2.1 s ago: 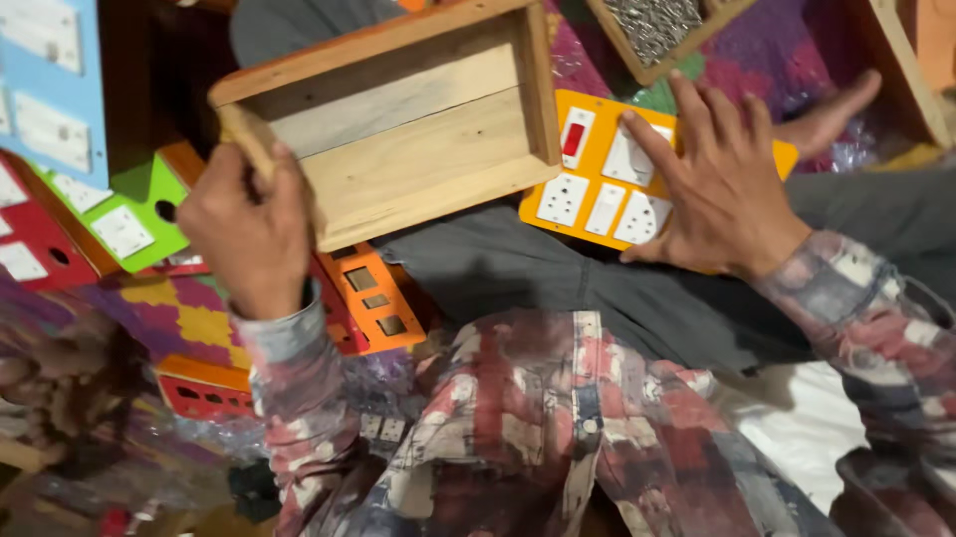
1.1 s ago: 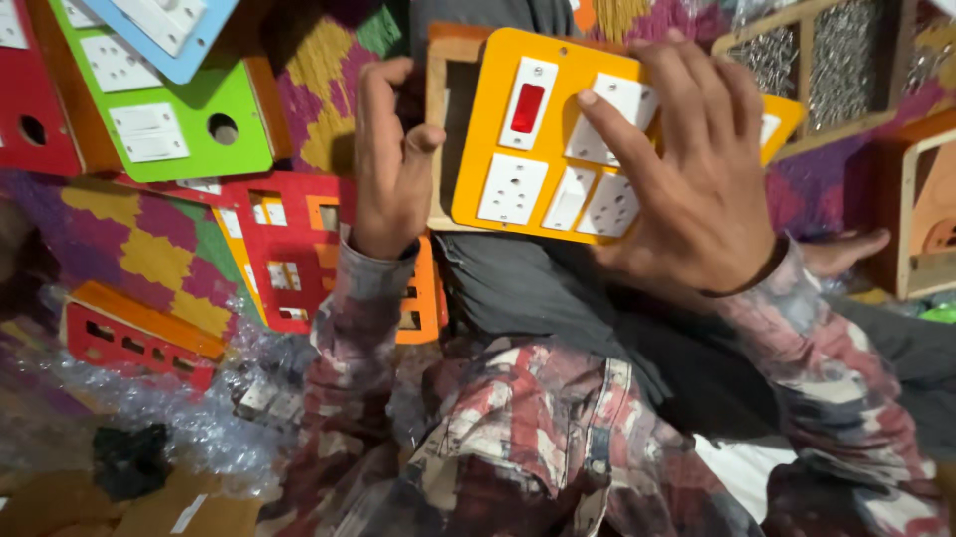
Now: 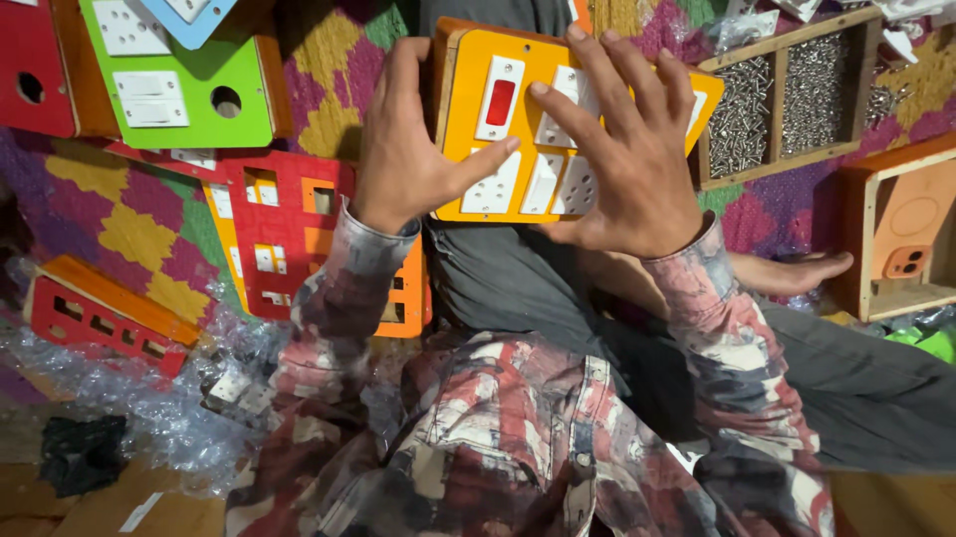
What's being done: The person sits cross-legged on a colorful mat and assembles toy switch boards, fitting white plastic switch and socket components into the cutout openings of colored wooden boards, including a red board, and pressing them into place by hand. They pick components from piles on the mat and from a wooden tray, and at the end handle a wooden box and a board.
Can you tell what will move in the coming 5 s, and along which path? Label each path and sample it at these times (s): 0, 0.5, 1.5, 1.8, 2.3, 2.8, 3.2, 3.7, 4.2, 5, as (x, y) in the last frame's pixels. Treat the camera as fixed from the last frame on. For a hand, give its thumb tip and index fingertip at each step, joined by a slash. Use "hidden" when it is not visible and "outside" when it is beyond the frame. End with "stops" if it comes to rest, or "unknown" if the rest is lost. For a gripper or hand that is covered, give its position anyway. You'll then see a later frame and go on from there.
open wooden box: (560, 116) (564, 124) (238, 259) (204, 313) (199, 262) (195, 257) hidden hidden hidden hidden
yellow switch board with sockets: (568, 128) (572, 136) (209, 268) (175, 333) (188, 276) (162, 237) stops
red board with cutouts: (291, 234) (291, 234) (291, 234) (291, 234) (291, 234) (279, 245) (267, 256) (610, 257) (771, 191) (730, 205)
left hand: (511, 139)/(444, 54) (503, 143)/(450, 60) (140, 289)/(156, 247) (135, 350)/(147, 309) (133, 267)/(145, 273) unknown
right hand: (528, 214)/(542, 91) (611, 183)/(714, 125) (765, 146)/(765, 120) (772, 122)/(767, 102) (763, 122)/(757, 107) (738, 131)/(729, 117) (716, 163)/(714, 148) (684, 272)/(703, 227) (857, 238)/(869, 225) (804, 217)/(863, 198)

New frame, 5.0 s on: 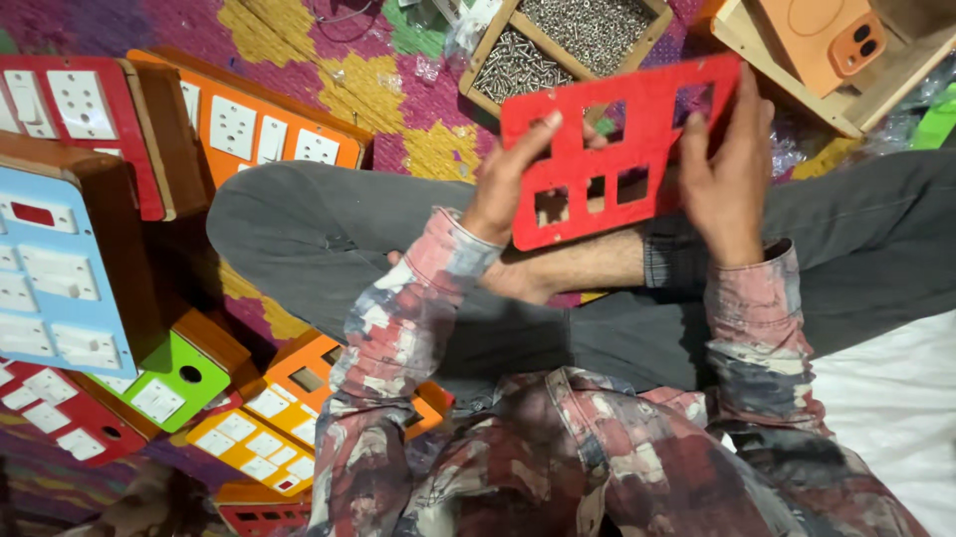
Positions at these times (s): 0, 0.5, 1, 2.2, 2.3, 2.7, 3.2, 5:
red board with cutouts: (620, 152) (615, 145) (620, 130) (631, 94) (630, 95) (647, 114) (621, 181) (597, 201)
white indicator module with red lens: hidden hidden hidden (548, 130) (547, 132) (556, 127) (541, 166) (520, 180)
left hand: (545, 116)/(585, 126) (565, 114)/(589, 118) (561, 90)/(594, 94) (489, 118)/(573, 101) (502, 126)/(573, 104) (569, 134)/(568, 97) (557, 173)/(541, 130) (524, 183)/(512, 141)

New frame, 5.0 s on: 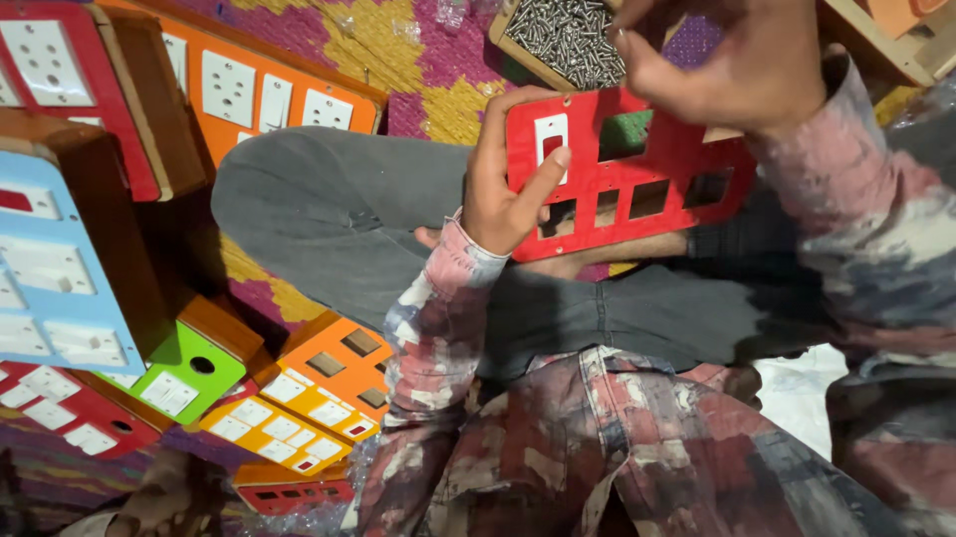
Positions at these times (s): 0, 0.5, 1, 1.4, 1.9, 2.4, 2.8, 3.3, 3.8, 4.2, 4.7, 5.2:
red board with cutouts: (627, 167) (644, 168) (647, 168) (650, 173) (647, 174) (643, 172) (639, 166) (631, 164) (640, 152) (640, 152) (608, 115) (672, 165)
white indicator module with red lens: (553, 148) (553, 151) (554, 150) (553, 151) (554, 147) (548, 143) (537, 142) (537, 132) (557, 106) (558, 111) (534, 74) (539, 178)
small metal screw: (615, 33) (575, 136) (564, 135) (560, 139) hidden hidden hidden hidden hidden hidden hidden hidden
left hand: (558, 152)/(544, 103) (556, 147)/(548, 95) (558, 150)/(547, 97) (560, 152)/(551, 100) (559, 155)/(545, 98) (559, 151)/(545, 95) (553, 153)/(534, 96) (549, 151)/(534, 90) (580, 117)/(542, 52) (582, 119)/(547, 52) (561, 78)/(518, 22) (585, 234)/(514, 156)
right hand: (626, 48)/(631, 28) (596, 138)/(602, 125) (588, 138)/(596, 127) (583, 151)/(581, 135) (581, 163)/(563, 138) (588, 151)/(571, 117) (568, 166)/(559, 129) (570, 156)/(564, 116) (584, 81)/(576, 55) (585, 77)/(585, 53) (663, 49)/outside (782, 94)/(749, 84)

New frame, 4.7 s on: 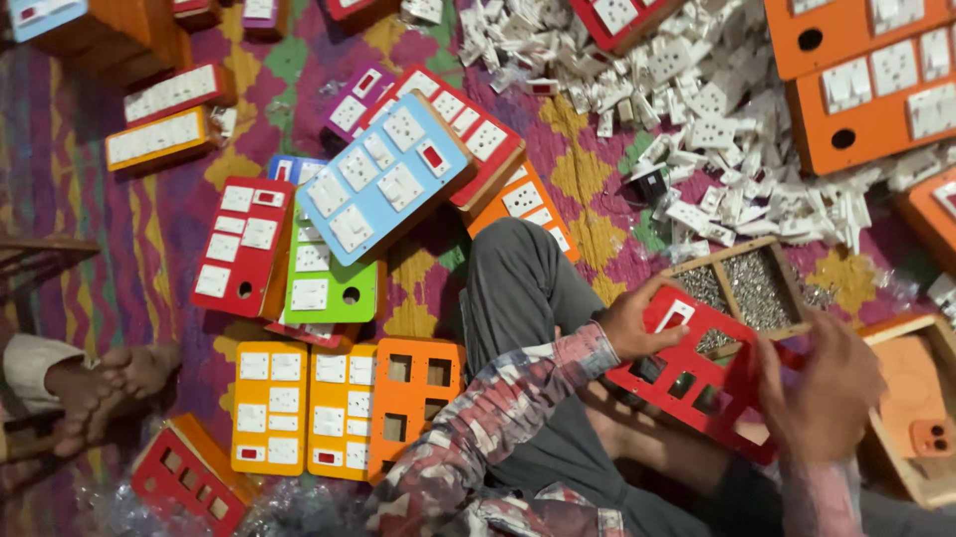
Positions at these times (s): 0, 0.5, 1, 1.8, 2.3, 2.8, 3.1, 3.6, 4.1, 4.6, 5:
red board with cutouts: (705, 370) (738, 421) (740, 489) (670, 350) (629, 270) (628, 246) (641, 242) (704, 229) (682, 256) (697, 256) (693, 257)
white indicator module with red lens: (674, 319) (662, 358) (649, 412) (689, 366) (672, 311) (662, 311) (668, 305) (737, 290) (736, 327) stops
small metal nut: hidden hidden hidden hidden hidden hidden hidden (800, 301) (751, 333) stops
left hand: (689, 331)/(682, 291) (660, 421)/(662, 332) (609, 495)/(660, 394) (673, 405)/(689, 326) (621, 330)/(661, 295) (658, 325)/(665, 298) (665, 317)/(672, 290) (682, 297)/(726, 282) (657, 330)/(712, 320) (654, 324)/(707, 301) (643, 326)/(714, 313)
right hand: (765, 345)/(814, 317) (822, 431)/(801, 417) (846, 495)/(819, 473) outside (830, 305)/(828, 294) (743, 314)/(752, 312) (742, 298)/(743, 295) (799, 307)/(805, 298) (758, 345)/(767, 337) (749, 342)/(763, 327) (747, 342)/(758, 333)

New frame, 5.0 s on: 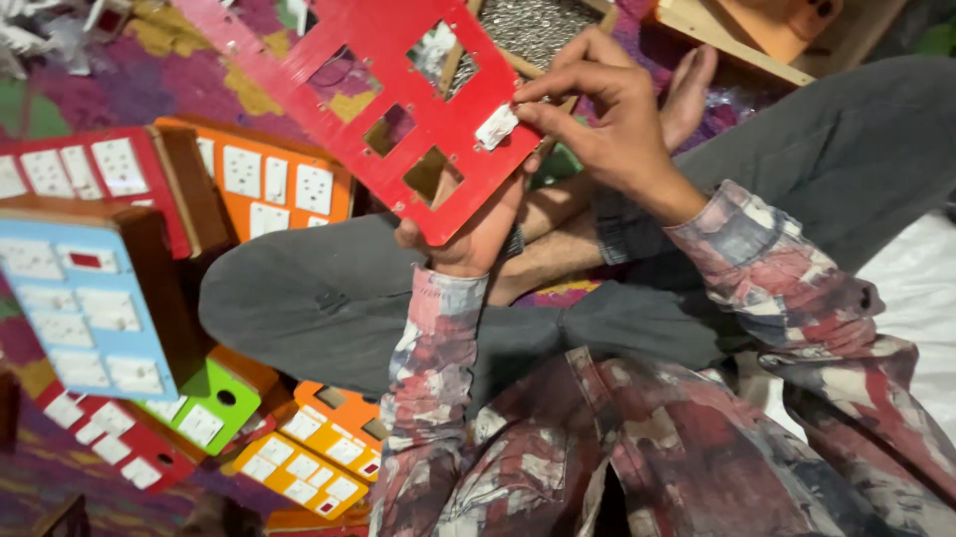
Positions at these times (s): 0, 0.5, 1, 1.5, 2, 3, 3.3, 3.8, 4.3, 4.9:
red board with cutouts: (385, 92) (378, 95) (371, 105) (360, 107) (359, 106) (359, 108) (354, 108) (496, 81) (436, 93) (441, 111)
white indicator module with red lens: (497, 127) (494, 133) (493, 139) (479, 137) (480, 138) (478, 139) (478, 138) (458, 139) (446, 172) (452, 190)
left hand: (403, 222)/(474, 114) (403, 237)/(464, 121) (408, 249)/(471, 125) (383, 246)/(451, 101) (384, 256)/(455, 106) (390, 260)/(458, 117) (407, 242)/(453, 112) (502, 182)/(397, 110) (454, 168)/(439, 147) (463, 188)/(448, 165)
right hand: (525, 114)/(525, 95) (522, 119)/(526, 98) (518, 136)/(536, 102) (508, 146)/(508, 102) (509, 147)/(518, 103) (506, 150)/(521, 118) (504, 156)/(526, 116) (551, 80)/(538, 45) unknown

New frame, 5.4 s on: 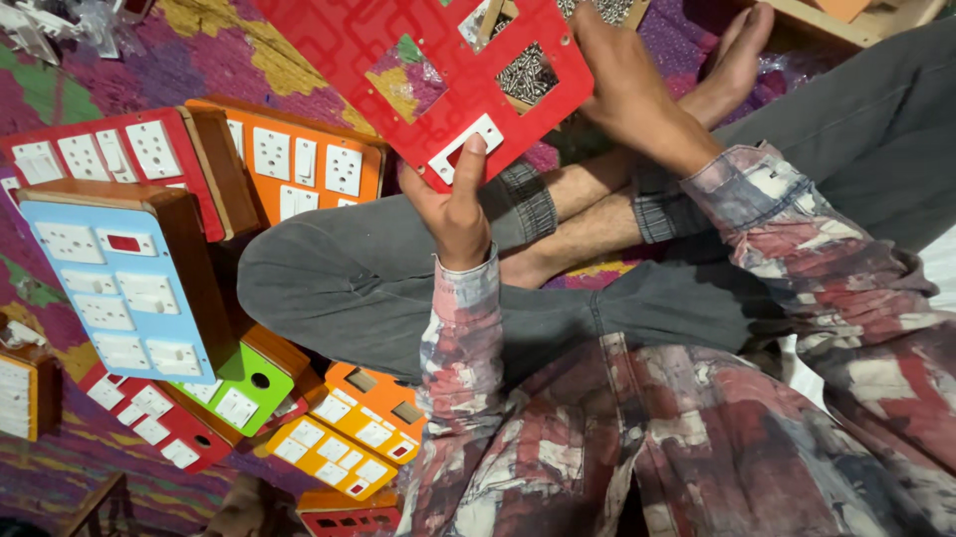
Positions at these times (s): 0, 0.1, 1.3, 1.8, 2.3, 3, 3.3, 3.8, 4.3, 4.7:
red board with cutouts: (441, 63) (440, 61) (444, 53) (456, 57) (454, 55) (477, 52) (483, 52) (499, 54) (498, 58) (473, 60)
white indicator module with red lens: (466, 148) (467, 145) (467, 134) (473, 133) (472, 130) (497, 130) (501, 133) (513, 136) (506, 134) (497, 129)
small metal screw: hidden hidden hidden (597, 29) (592, 25) (528, 118) (527, 120) (526, 117) stops
left hand: (475, 140)/(449, 117) (474, 138)/(449, 115) (476, 126)/(463, 112) (484, 124)/(469, 116) (484, 121)/(466, 115) (509, 124)/(499, 110) (515, 123)/(508, 107) (525, 125)/(513, 98) (519, 126)/(507, 99) (510, 122)/(501, 104)
right hand: (552, 68)/(567, 32) (548, 46)/(562, 29) outside (617, 11)/(623, 5) (606, 24)/(603, 7) (552, 103)/(542, 100) (539, 114)/(548, 100) (533, 130)/outside (528, 126)/outside (530, 114)/(539, 98)

